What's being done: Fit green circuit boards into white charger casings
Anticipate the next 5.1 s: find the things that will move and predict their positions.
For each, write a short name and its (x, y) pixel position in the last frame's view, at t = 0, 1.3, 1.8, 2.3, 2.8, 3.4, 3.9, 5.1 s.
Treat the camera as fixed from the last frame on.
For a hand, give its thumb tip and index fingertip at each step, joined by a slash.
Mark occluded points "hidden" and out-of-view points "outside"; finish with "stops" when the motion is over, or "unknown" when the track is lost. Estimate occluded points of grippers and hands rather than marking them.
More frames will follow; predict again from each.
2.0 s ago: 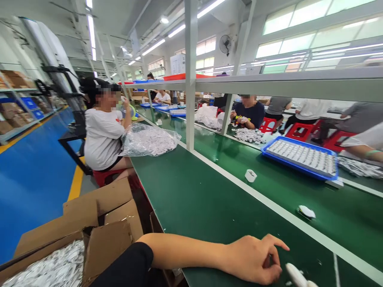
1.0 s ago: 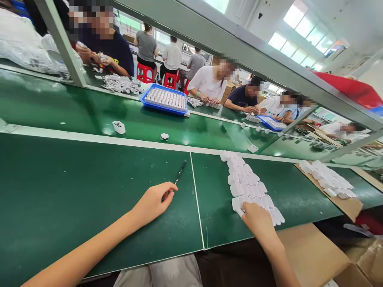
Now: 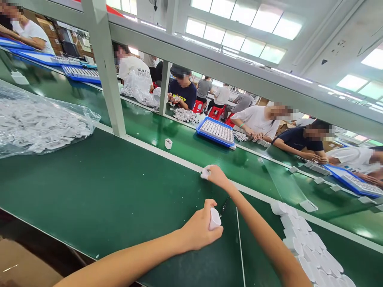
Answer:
white charger casing: (214, 218) (313, 224) (286, 224) (287, 227) (287, 225) (303, 205) (285, 197) (281, 207)
green circuit board: (206, 171) hidden hidden hidden hidden (351, 216) (320, 203) (336, 215)
left hand: (218, 227)/(216, 207) (251, 215)/(278, 193) (251, 231)/(283, 203) (249, 229)/(284, 203) (242, 223)/(287, 203) (246, 199)/(268, 182) (240, 191)/(259, 179) (244, 199)/(271, 195)
right hand: (201, 175)/(205, 175) (360, 270)/(357, 229) (316, 279)/(301, 243) (300, 268)/(293, 236) (290, 255)/(288, 230) (262, 204)/(263, 172) (255, 192)/(252, 184) (254, 203)/(254, 197)

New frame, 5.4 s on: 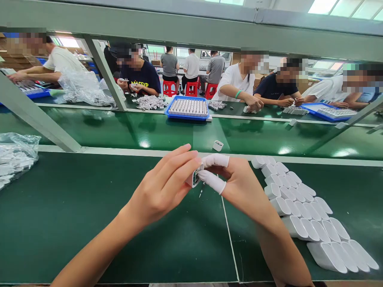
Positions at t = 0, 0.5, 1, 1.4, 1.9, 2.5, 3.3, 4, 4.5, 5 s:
white charger casing: (196, 176) (192, 171) (193, 175) (195, 178) (200, 187) (199, 184) (186, 200) (189, 202) (190, 204) (191, 206)
green circuit board: (196, 177) (194, 170) (194, 175) (197, 178) (202, 187) (201, 184) (185, 200) (187, 203) (189, 203) (190, 206)
left hand: (191, 174)/(206, 161) (190, 171)/(198, 156) (190, 172)/(202, 159) (188, 177)/(197, 161) (195, 184)/(203, 166) (196, 182)/(206, 165) (190, 203)/(192, 161) (192, 205)/(195, 166) (191, 205)/(196, 167) (194, 207)/(203, 166)
right hand: (199, 171)/(191, 172) (192, 170)/(193, 171) (202, 168)/(196, 173) (206, 175)/(195, 176) (211, 175)/(204, 182) (210, 173)/(207, 182) (213, 193)/(208, 192) (220, 192)/(226, 191) (224, 192)/(231, 187) (214, 182)/(234, 168)

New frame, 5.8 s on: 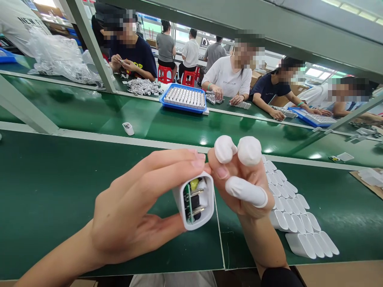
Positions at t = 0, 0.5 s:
white charger casing: (195, 200) (196, 165)
left hand: (198, 202)/(210, 161) (192, 164)/(199, 148)
right hand: (228, 187)/(251, 170) (198, 156)/(194, 151)

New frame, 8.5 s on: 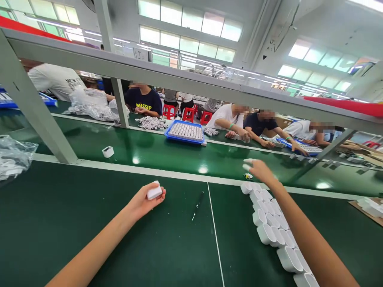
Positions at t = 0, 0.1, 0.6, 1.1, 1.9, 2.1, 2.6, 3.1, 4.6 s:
white charger casing: (154, 192) (155, 194) (156, 197) (158, 203) (221, 208) (217, 206) (216, 205) (214, 204) (197, 190)
green circuit board: (248, 176) (245, 173) (234, 173) (216, 187) (231, 228) (220, 225) (213, 222) (210, 216) (194, 191)
left hand: (160, 187)/(158, 186) (161, 190)/(160, 186) (167, 200)/(168, 191) (170, 196)/(170, 191) (201, 215)/(210, 180) (203, 218)/(213, 182) (206, 218)/(216, 180) (202, 215)/(215, 181) (192, 196)/(189, 185)
right hand: (242, 170)/(244, 166) (238, 170)/(242, 169) (231, 175)/(234, 176) (218, 190)/(216, 188) (245, 264)/(246, 226) (231, 250)/(228, 222) (221, 241)/(219, 218) (211, 235)/(214, 210) (194, 199)/(193, 188)

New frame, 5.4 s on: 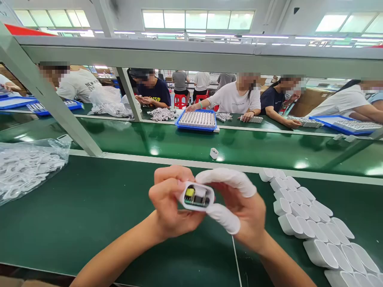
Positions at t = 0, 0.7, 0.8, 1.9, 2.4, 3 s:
white charger casing: (197, 196) (209, 192) (208, 192) (206, 148) (206, 156) (206, 156)
green circuit board: (197, 197) (209, 195) (209, 195) hidden (209, 153) (209, 153)
left hand: (212, 195)/(191, 191) (202, 187)/(214, 184) (202, 188)/(213, 185) (198, 186)/(201, 166) (175, 196)/(180, 173) (205, 191)/(213, 168)
right hand: (205, 208)/(211, 182) (206, 185)/(206, 191) (205, 184)/(207, 191) (213, 148)/(217, 145) (239, 160)/(242, 157) (223, 178)/(224, 191)

